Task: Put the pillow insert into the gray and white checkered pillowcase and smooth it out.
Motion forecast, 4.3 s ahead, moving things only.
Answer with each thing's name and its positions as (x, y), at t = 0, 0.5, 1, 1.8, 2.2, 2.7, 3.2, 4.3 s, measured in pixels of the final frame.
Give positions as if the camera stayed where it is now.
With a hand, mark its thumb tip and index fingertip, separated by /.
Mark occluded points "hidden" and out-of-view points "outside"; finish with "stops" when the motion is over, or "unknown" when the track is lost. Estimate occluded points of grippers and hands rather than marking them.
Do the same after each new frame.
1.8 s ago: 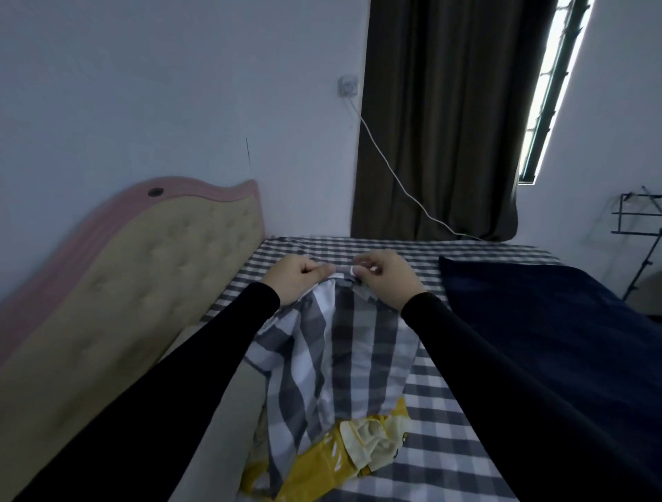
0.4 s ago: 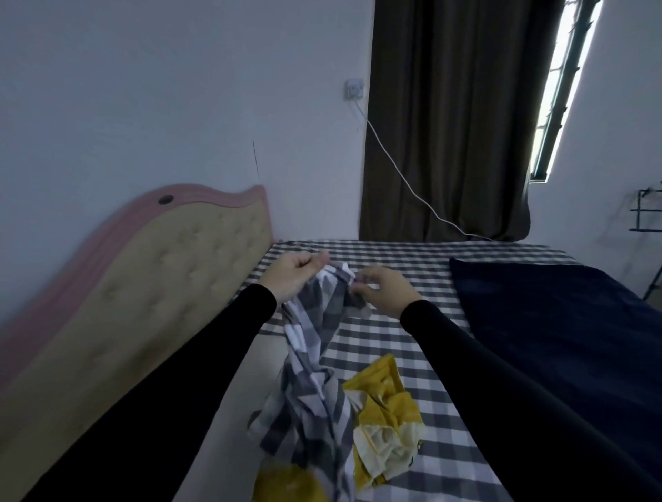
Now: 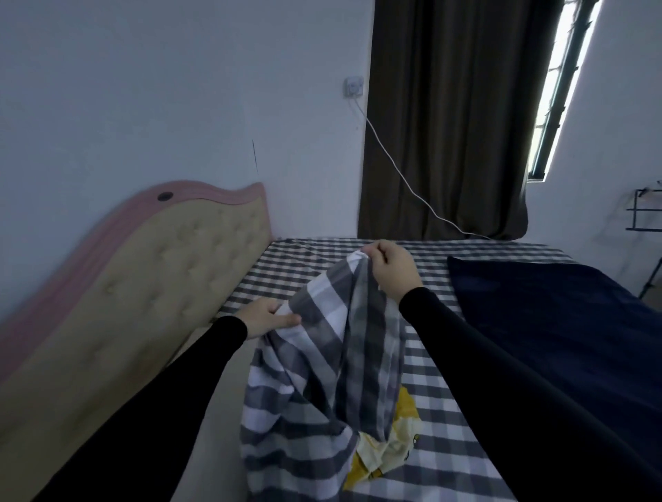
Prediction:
gray and white checkered pillowcase: (323, 373) (326, 349) (342, 384) (310, 397) (314, 348) (345, 317) (379, 226) (368, 396)
left hand: (311, 321)/(289, 330) (341, 245)/(328, 247) (360, 299)/(349, 311) (315, 339)/(312, 346) (327, 283)/(326, 297) (355, 247)/(351, 261) (384, 149)/(383, 161) (252, 445)/(246, 458)
right hand: (371, 248)/(360, 255) (390, 235)/(384, 258) (370, 263)/(381, 259) (326, 289)/(328, 296) (406, 249)/(402, 254) (431, 263)/(427, 270) (465, 164)/(462, 167) (296, 452)/(300, 454)

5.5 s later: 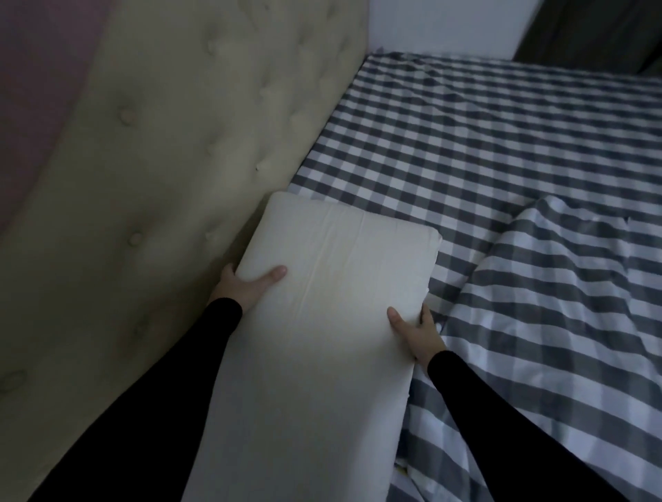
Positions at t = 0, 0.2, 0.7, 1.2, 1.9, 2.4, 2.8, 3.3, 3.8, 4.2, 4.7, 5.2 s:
gray and white checkered pillowcase: (553, 342) (553, 342) (553, 342) (532, 369) (535, 361) (563, 351) (566, 373) (604, 387) (584, 378) (588, 386) (646, 391) (583, 377)
white pillow insert: (316, 352) (326, 446) hidden hidden hidden hidden hidden hidden hidden hidden hidden hidden
left hand: (286, 268)/(232, 266) (287, 286)/(241, 291) (353, 491)/(251, 389) outside/(197, 482) (338, 500)/(224, 442) outside/(278, 494) unknown
right hand: (390, 307)/(413, 303) (402, 348)/(417, 333) outside outside/(437, 481) (440, 432)/(442, 436) (524, 469)/(535, 486) outside outside outside outside outside outside

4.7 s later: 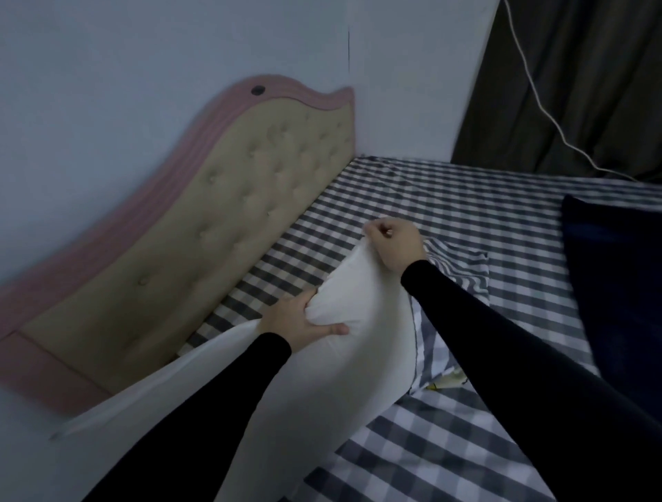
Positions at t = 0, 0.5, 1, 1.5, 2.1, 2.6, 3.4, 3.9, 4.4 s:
gray and white checkered pillowcase: (445, 311) (419, 309) (412, 297) (420, 288) (391, 281) (363, 288) (378, 299) (372, 293) (370, 305)
white pillow insert: (305, 383) (302, 397) (285, 383) (293, 361) (285, 355) (271, 375) (306, 365) (303, 354) (299, 362)
left hand: (350, 326)/(322, 297) (340, 339)/(316, 321) (307, 317)/(296, 308) (315, 269)/(321, 288) (313, 283)/(307, 289) (279, 316)/(269, 301) (327, 289)/(315, 273) (311, 291)/(300, 290) (319, 277)/(304, 274)
right hand: (365, 224)/(364, 237) (365, 332)/(366, 342) (333, 275)/(336, 283) (370, 255)/(367, 266) (327, 298)/(341, 292) (295, 325)/(300, 330) (404, 345)/(415, 358) (380, 325)/(391, 350) (379, 337)/(402, 368)

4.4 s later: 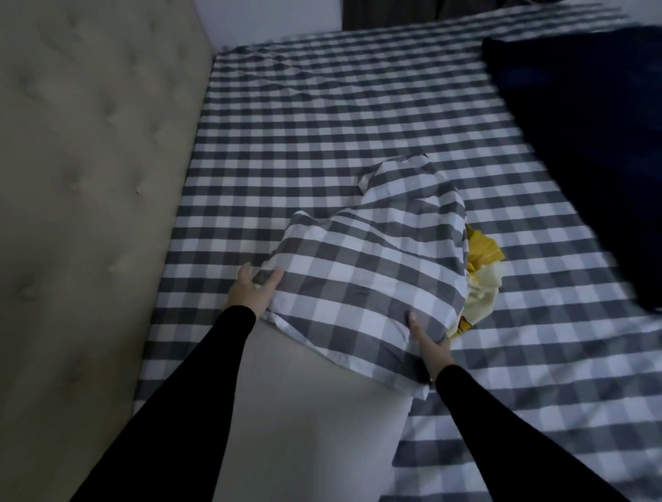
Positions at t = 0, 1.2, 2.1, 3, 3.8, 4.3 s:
gray and white checkered pillowcase: (372, 274) (364, 248) (358, 270) (388, 209) (370, 197) (385, 190)
white pillow insert: (321, 398) (344, 357) (347, 411) (291, 465) (244, 414) (267, 408)
left hand: (286, 270)/(254, 267) (304, 258)/(278, 269) (399, 339)/(371, 330) (333, 394)/(275, 313) (263, 378)/(186, 344) (300, 323)/(259, 309)
right hand: (407, 314)/(435, 327) (418, 262)/(438, 270) (422, 316)/(414, 334) (350, 259)/(344, 261) (302, 275)/(309, 260) (292, 258)/(286, 270)

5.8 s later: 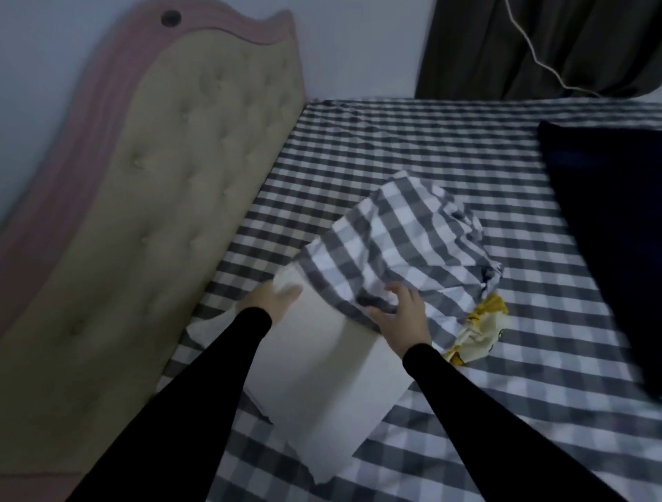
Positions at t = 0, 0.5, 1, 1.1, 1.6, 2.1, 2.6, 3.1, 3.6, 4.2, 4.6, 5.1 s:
gray and white checkered pillowcase: (398, 254) (384, 256) (388, 257) (390, 258) (395, 254) (412, 256) (403, 256) (398, 256) (422, 265) (416, 275) (403, 261) (406, 251)
white pillow insert: (331, 347) (316, 338) (314, 339) (315, 338) (306, 334) (333, 351) (338, 349) (334, 338) (343, 333) (366, 356) stops
left hand: (300, 282)/(276, 289) (343, 373)/(309, 342) (390, 379)/(356, 326) (387, 376)/(352, 322) (367, 352)/(347, 315) (393, 340)/(377, 306) (343, 312)/(335, 313) (403, 367)/(377, 354) (420, 307)/(409, 325) (336, 327)/(330, 334) (331, 304)/(327, 294) (336, 278)/(333, 277)
right hand: (366, 309)/(382, 295) (417, 335)/(430, 322) (422, 314)/(432, 304) (421, 313)/(430, 303) (430, 310)/(427, 309) (419, 319)/(418, 317) (406, 329)/(413, 330) (417, 326)/(419, 332) (429, 345)/(433, 362) (434, 344)/(439, 355) (406, 326)/(419, 316) (423, 301)/(422, 308)

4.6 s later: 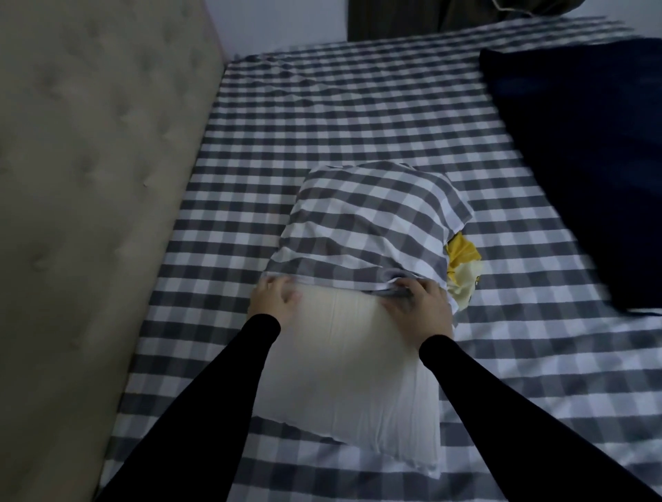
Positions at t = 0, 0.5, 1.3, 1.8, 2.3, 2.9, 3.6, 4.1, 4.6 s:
gray and white checkered pillowcase: (367, 228) (369, 216) (351, 276) (353, 273) (346, 232) (399, 195) (408, 172) (413, 210) (453, 158)
white pillow insert: (346, 342) (346, 342) (346, 342) (357, 390) (353, 323) (287, 269) (304, 171) (324, 195) (333, 181)
left hand: (297, 292)/(290, 281) (297, 260)/(294, 259) (268, 346)/(264, 357) (295, 352)/(262, 339) (365, 323)/(325, 272) (321, 290)/(291, 221) (378, 62)/(343, 52) (377, 46)/(354, 26) (376, 42)/(354, 56)
right hand: (383, 299)/(394, 285) (397, 269)/(397, 275) (433, 350)/(433, 356) (416, 392)/(449, 338) (383, 277)/(412, 242) (389, 213)/(384, 194) outside/(449, 24) outside outside

